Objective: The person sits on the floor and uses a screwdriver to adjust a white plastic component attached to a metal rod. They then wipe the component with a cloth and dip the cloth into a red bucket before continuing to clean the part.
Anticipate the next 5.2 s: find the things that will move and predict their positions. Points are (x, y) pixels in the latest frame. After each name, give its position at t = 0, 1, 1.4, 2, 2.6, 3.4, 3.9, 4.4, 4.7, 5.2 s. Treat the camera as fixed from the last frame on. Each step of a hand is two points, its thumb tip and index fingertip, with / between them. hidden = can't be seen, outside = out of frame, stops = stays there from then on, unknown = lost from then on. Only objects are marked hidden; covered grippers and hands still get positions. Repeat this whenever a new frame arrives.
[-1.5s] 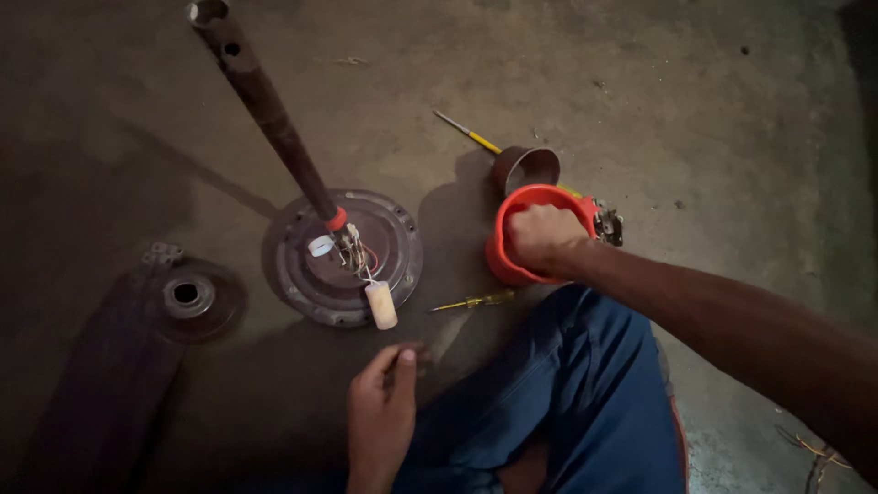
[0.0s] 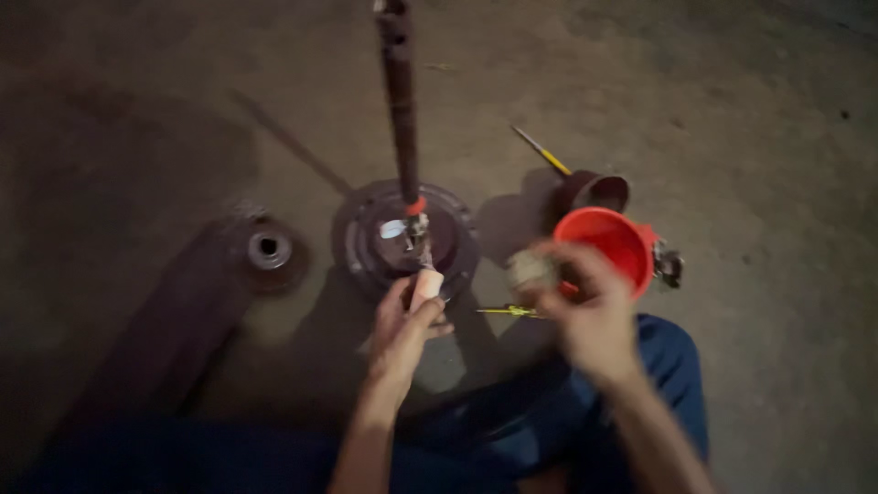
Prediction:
white cylindrical capacitor: (427, 287) (415, 297) stops
olive-brown cloth: (535, 273) (433, 357) (452, 364) (431, 382) (425, 398) (426, 366) (447, 368) (489, 327) (460, 318) (451, 287)
left hand: (440, 300)/(437, 281) (447, 359)/(428, 323) (429, 353)/(432, 348) (403, 369)/(412, 328) (381, 341)/(399, 346) (382, 337)/(403, 344) (409, 361)/(394, 363) (414, 307)/(391, 290) (426, 305)/(407, 280) (405, 282)/(414, 269)
right hand: (525, 292)/(532, 248) (444, 333)/(440, 329) (479, 297)/(472, 321) (468, 324)/(446, 332) (409, 368)/(412, 378) (433, 358)/(439, 355) (471, 326)/(464, 340) (516, 311)/(501, 287) (460, 314)/(464, 295) (449, 281)/(464, 268)

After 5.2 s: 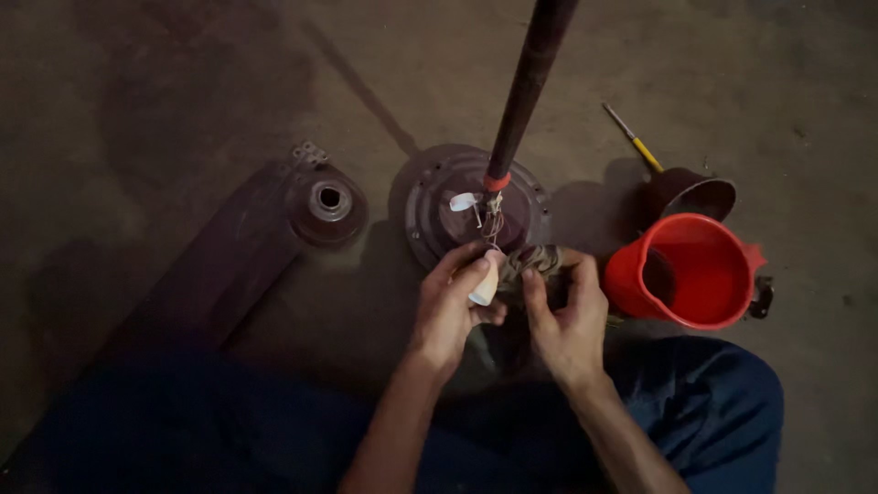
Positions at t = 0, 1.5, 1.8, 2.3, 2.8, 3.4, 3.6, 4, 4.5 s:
white cylindrical capacitor: (486, 280) (478, 261) (471, 275) (473, 275) (476, 279) (484, 278) (487, 264) (472, 277) (478, 267)
olive-brown cloth: (530, 280) (468, 278) (483, 279) (488, 277) (487, 267) (496, 252) (476, 282) (490, 251) (463, 286)
left hand: (479, 265)/(489, 253) (446, 253)/(480, 252) (446, 256)/(486, 259) (446, 262)/(485, 260) (450, 257)/(489, 258) (457, 255)/(488, 257) (449, 252)/(488, 254) (446, 253)/(489, 254) (443, 264)/(481, 262)
right hand: (529, 273)/(548, 261) (484, 291)/(473, 263) (491, 290)/(479, 267) (493, 292)/(474, 270) (504, 291)/(488, 267) (507, 294)/(491, 266) (499, 294)/(483, 269) (494, 289)/(482, 266) (489, 303)/(467, 280)

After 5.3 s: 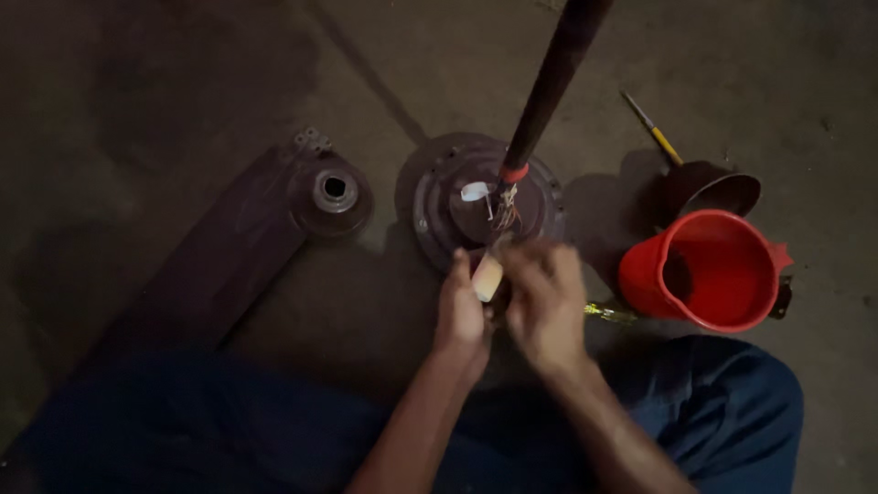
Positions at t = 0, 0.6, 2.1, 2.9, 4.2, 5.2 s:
olive-brown cloth: (505, 247) (498, 268) (474, 288) (490, 254) (479, 289) (479, 292)
left hand: (459, 250)/(499, 258) (459, 249)/(494, 246) (455, 259)/(493, 265) (457, 253)/(494, 262) (468, 267)/(509, 271) (472, 258)/(495, 279)
right hand: (511, 287)/(495, 262) (514, 293)/(495, 265) (502, 297)/(480, 274) (512, 297)/(491, 271) (515, 302)/(488, 287) (500, 297)/(484, 291)

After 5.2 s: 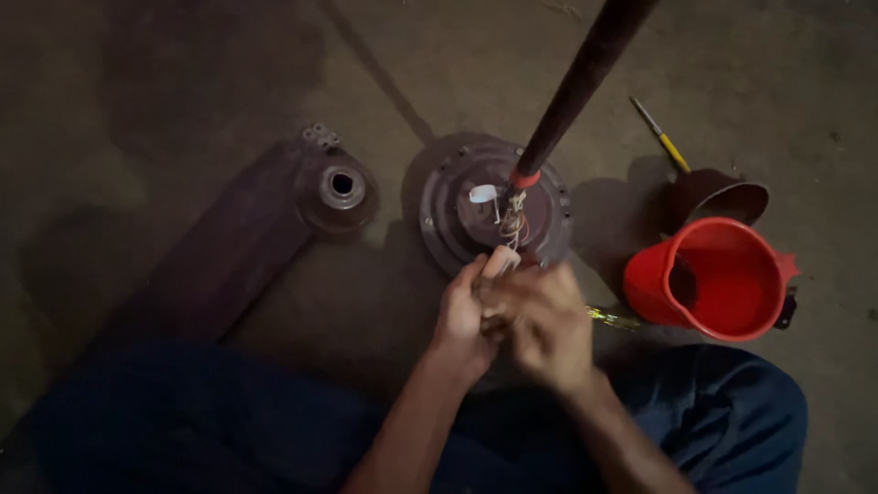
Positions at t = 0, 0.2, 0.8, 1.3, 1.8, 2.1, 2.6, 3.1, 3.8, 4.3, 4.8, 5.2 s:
olive-brown cloth: (486, 292) (510, 274) (483, 293) (503, 255) (510, 256) (511, 255) (483, 296) (502, 255) (489, 290) (499, 290) (500, 267) (554, 294)
left hand: (478, 258)/(501, 280) (478, 257)/(508, 284) (474, 253)/(501, 270) (476, 246)/(501, 272) (487, 241)/(511, 276) (481, 249)/(508, 275) (468, 247)/(498, 263) (468, 246)/(507, 275) (471, 254)/(497, 262) (470, 247)/(502, 270) (467, 248)/(498, 271) (464, 241)/(510, 271)
right hand: (506, 297)/(491, 291) (523, 285)/(507, 265) (517, 307)/(493, 299) (522, 281)/(502, 261) (517, 272)/(517, 253) (524, 280)/(512, 260) (519, 297)/(496, 283) (520, 279)/(510, 260) (515, 294)/(494, 281) (516, 292)/(496, 279) (519, 280)/(503, 264) (590, 261)/(585, 246)

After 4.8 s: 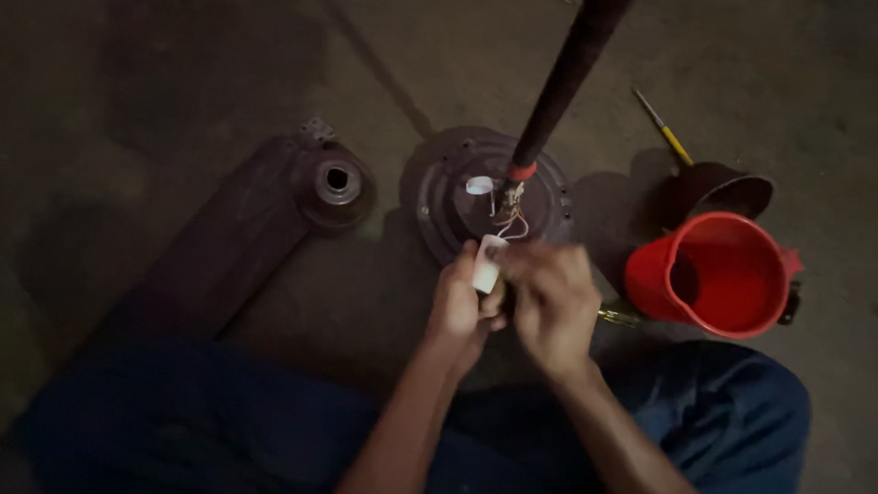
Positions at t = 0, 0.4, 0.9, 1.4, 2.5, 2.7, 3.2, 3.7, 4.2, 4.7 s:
white cylindrical capacitor: (488, 263) (489, 270) (498, 273) (498, 273) (503, 272) (507, 269) (493, 257) (495, 262) (489, 258) (485, 260)
olive-brown cloth: (501, 263) (555, 291) (594, 331) (539, 416) (530, 293) (525, 297) (517, 273) (508, 241) (506, 283) hidden
left hand: (468, 245)/(498, 268) (464, 238)/(510, 268) (561, 372)/(549, 319) (534, 440)/(558, 403) (501, 255)/(518, 241) (494, 257)/(512, 237) (468, 235)/(497, 229) (457, 230)/(488, 218) (441, 223)/(491, 223) (441, 226)/(489, 232)
right hand: (519, 277)/(503, 261) (591, 258)/(586, 242) (651, 300)/(614, 279) (583, 399)/(581, 347) (547, 255)/(549, 236) (542, 252)/(539, 222) (521, 256)/(523, 232) (519, 263)/(507, 240) (515, 262)/(498, 241) (516, 271)/(492, 245)

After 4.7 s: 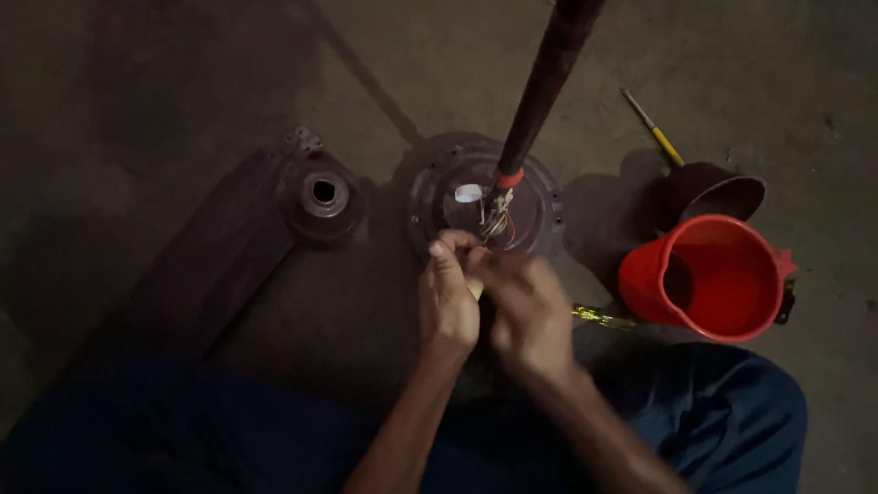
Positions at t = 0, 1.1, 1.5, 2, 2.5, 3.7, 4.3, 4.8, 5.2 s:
olive-brown cloth: hidden (487, 280) (494, 295) (482, 284) (494, 295) (496, 317) (492, 327) (493, 311) (486, 292)
left hand: (431, 244)/(481, 246) (426, 242)/(482, 250) (433, 249)/(481, 249) (413, 241)/(480, 242) (426, 243)/(478, 253) (469, 246)/(481, 255) (462, 241)/(486, 251) (454, 245)/(479, 245) (451, 241)/(480, 259)

